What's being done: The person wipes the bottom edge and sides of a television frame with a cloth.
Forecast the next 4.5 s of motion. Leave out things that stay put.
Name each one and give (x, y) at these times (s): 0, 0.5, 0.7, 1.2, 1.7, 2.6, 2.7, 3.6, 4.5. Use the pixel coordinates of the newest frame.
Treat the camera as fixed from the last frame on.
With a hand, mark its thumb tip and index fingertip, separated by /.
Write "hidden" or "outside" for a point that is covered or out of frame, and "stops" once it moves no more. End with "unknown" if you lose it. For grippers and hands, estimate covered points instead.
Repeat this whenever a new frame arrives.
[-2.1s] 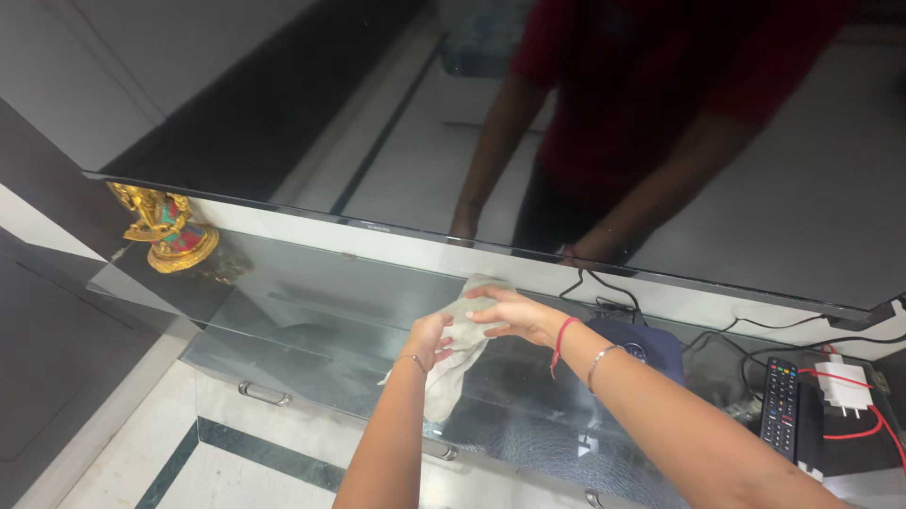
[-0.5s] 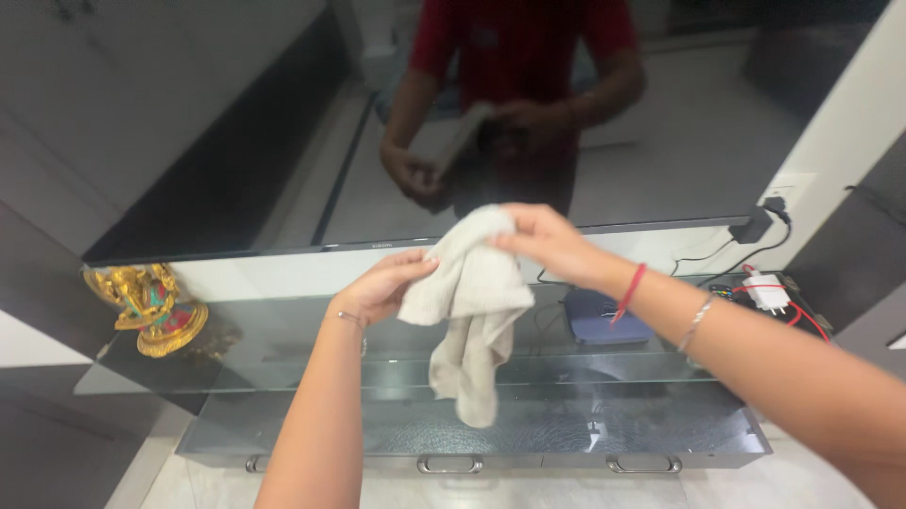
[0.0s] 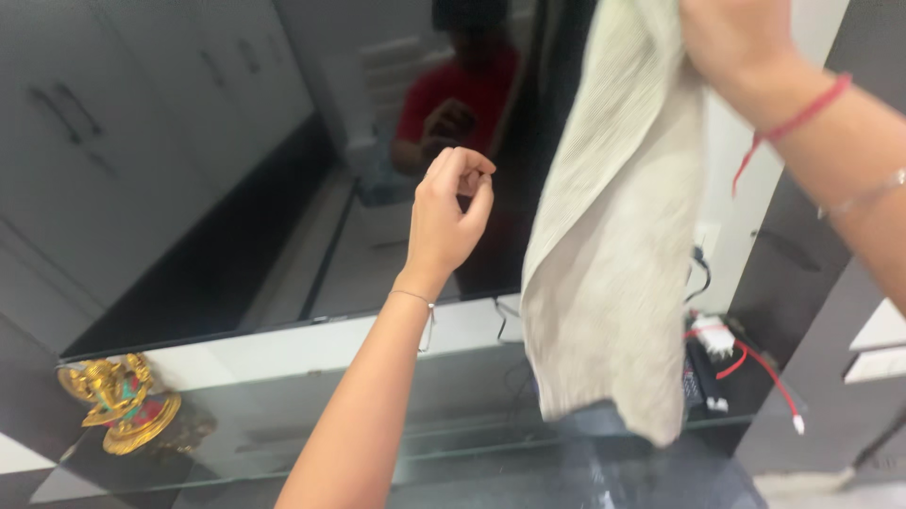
light grey cloth: (623, 240) (657, 60) outside outside outside (539, 16) outside outside (601, 145)
left hand: (483, 183)/(487, 172) (496, 2)/outside outside outside outside outside outside outside (496, 56)/outside
right hand: outside outside outside outside outside outside outside outside (581, 94)/(558, 46)

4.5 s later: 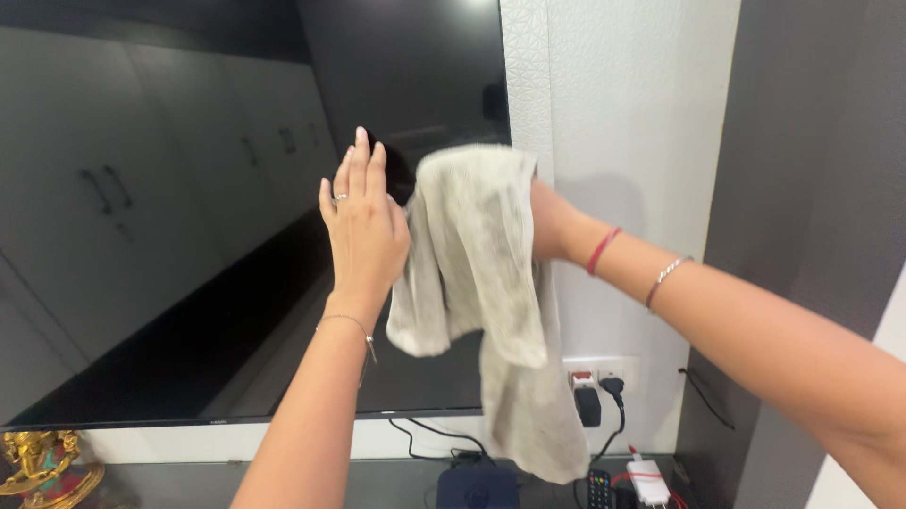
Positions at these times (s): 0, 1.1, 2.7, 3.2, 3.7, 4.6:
light grey cloth: (488, 283) hidden (473, 403) (397, 186) (470, 236) (518, 290)
left hand: (386, 202)/(376, 146) (383, 335)/(370, 291) (334, 392)/(340, 411) unknown

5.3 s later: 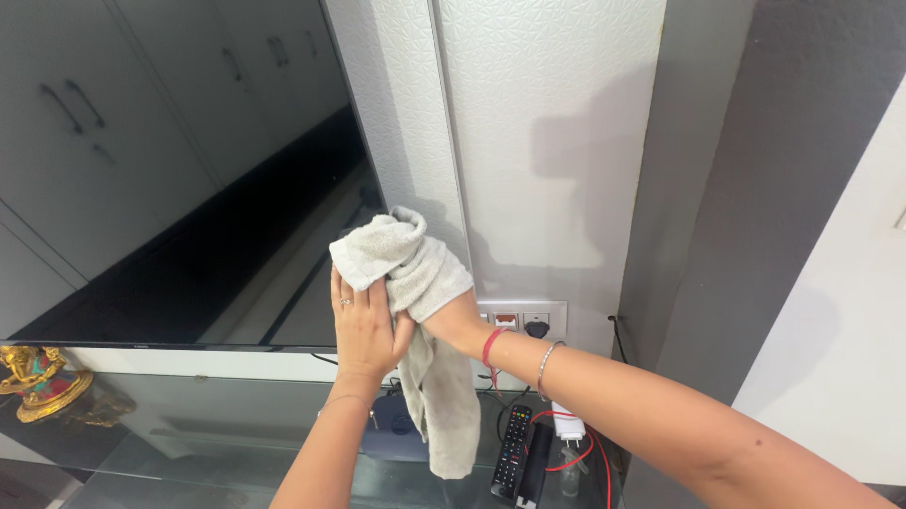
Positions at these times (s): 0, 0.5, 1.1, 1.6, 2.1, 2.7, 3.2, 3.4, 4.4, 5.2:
light grey cloth: (418, 294) (405, 238) outside (303, 32) outside (244, 87) (334, 43) (333, 48) (280, 267) (342, 147)
left hand: (408, 308)/(377, 258) (386, 254)/(349, 209) outside outside outside outside outside outside (210, 203)/(163, 203) (207, 10)/outside
right hand: (390, 279)/(399, 244) (373, 223)/(377, 186) outside outside outside (143, 13)/outside outside outside (206, 234)/(193, 223) outside

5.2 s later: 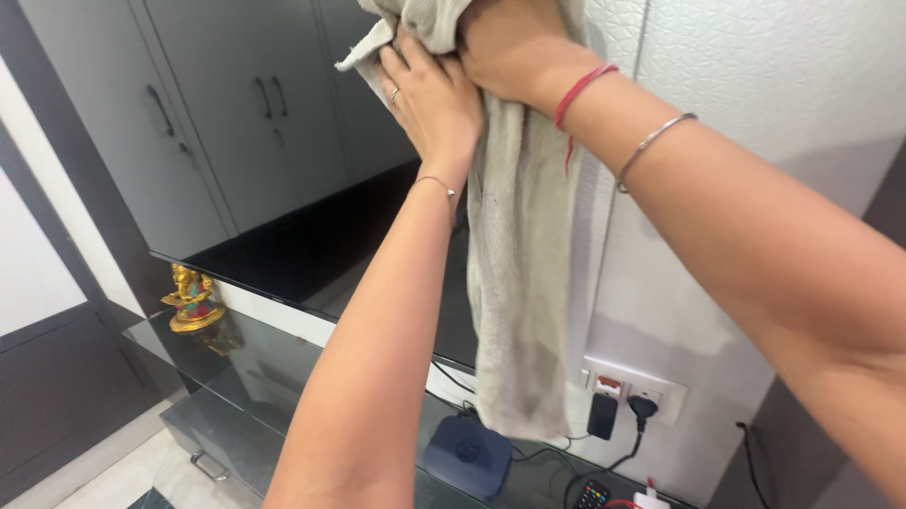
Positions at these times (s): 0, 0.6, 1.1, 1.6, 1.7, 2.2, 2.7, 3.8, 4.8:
light grey cloth: (517, 191) (428, 325) (462, 385) (507, 418) (521, 418) (557, 438) (482, 403) (352, 333) (227, 281)
left hand: (449, 57)/(404, 22) (413, 311)/(373, 296) (434, 354)/(408, 340) (467, 390)/(449, 365) (488, 396)/(468, 368) (517, 414)/(501, 379) (434, 387)/(419, 350) (336, 323)/(311, 292) (211, 263)/(199, 250)
right hand: (459, 42)/(470, 41) (371, 303)/(361, 286) (426, 371)/(416, 345) (500, 417)/(487, 389) (523, 421)/(508, 391) (537, 424)/(526, 395) (431, 367)/(428, 346) (306, 316)/(312, 306) (189, 266)/(187, 261)

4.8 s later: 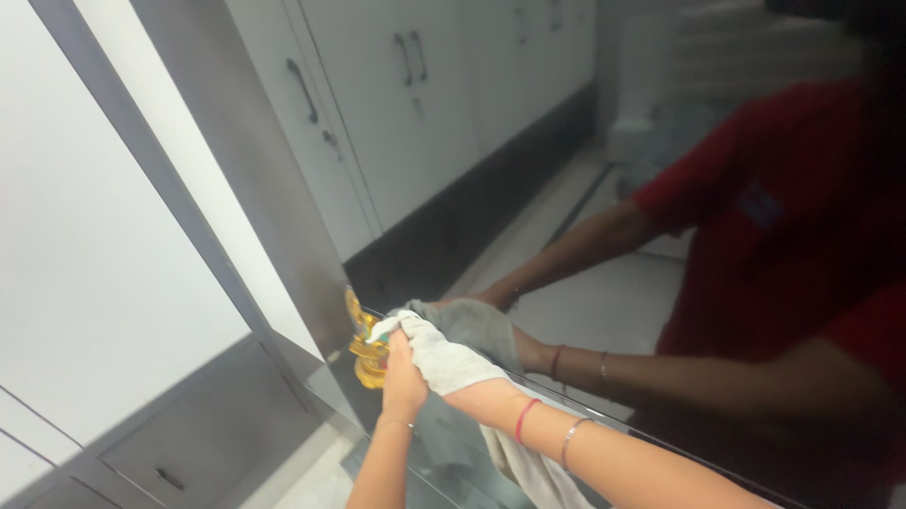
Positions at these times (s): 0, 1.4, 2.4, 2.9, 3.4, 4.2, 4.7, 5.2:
light grey cloth: (460, 375) (473, 389) (694, 471) (622, 423) (545, 373) (488, 355) (466, 278) (436, 145)
left hand: (427, 340)/(407, 318) (463, 361)/(437, 337) (664, 457)/(614, 401) (581, 391)/(546, 358) (484, 343)/(464, 320) (430, 319)/(416, 299) (395, 227)/(389, 204) outside
right hand: (427, 365)/(419, 352) (445, 376)/(437, 370) (716, 497)/(686, 464) (639, 446)/(614, 422) (534, 393)/(507, 371) (477, 367)/(452, 345) (464, 289)/(434, 270) (407, 50)/outside

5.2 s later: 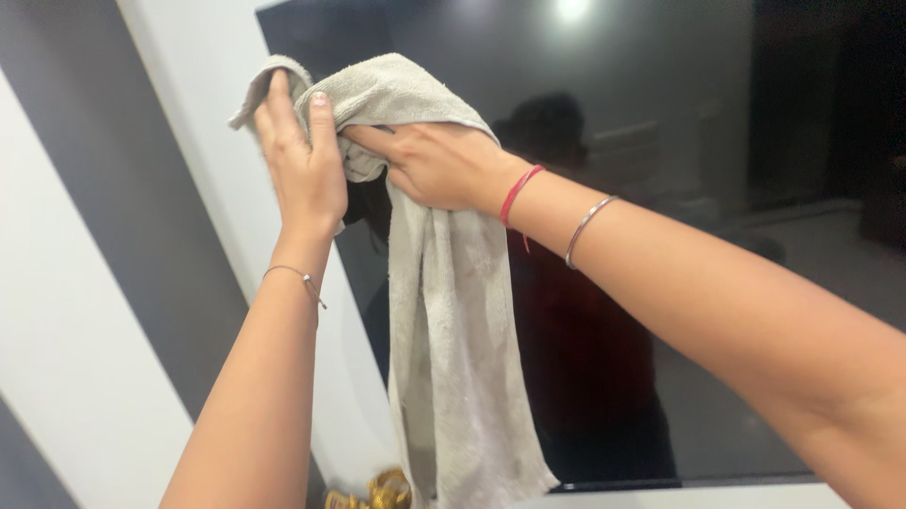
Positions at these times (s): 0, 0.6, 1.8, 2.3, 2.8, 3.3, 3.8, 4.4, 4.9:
light grey cloth: (432, 247) (519, 140) outside (835, 153) (597, 125) (468, 214) (478, 270) (586, 218) (798, 209)
left hand: (318, 101)/(282, 71) (462, 44)/(374, 0) outside (744, 73)/outside (511, 120)/(482, 48) (420, 169)/(369, 127) (412, 228)/(374, 184) (586, 142)/(538, 90) (774, 119)/(748, 46)
right hand: (396, 162)/(345, 124) (525, 79)/(499, 42) outside (808, 41)/(796, 38) (579, 72)/(583, 67) (446, 149)/(438, 112) (409, 208)/(407, 173) (595, 127)/(598, 118) (794, 115)/(799, 84)

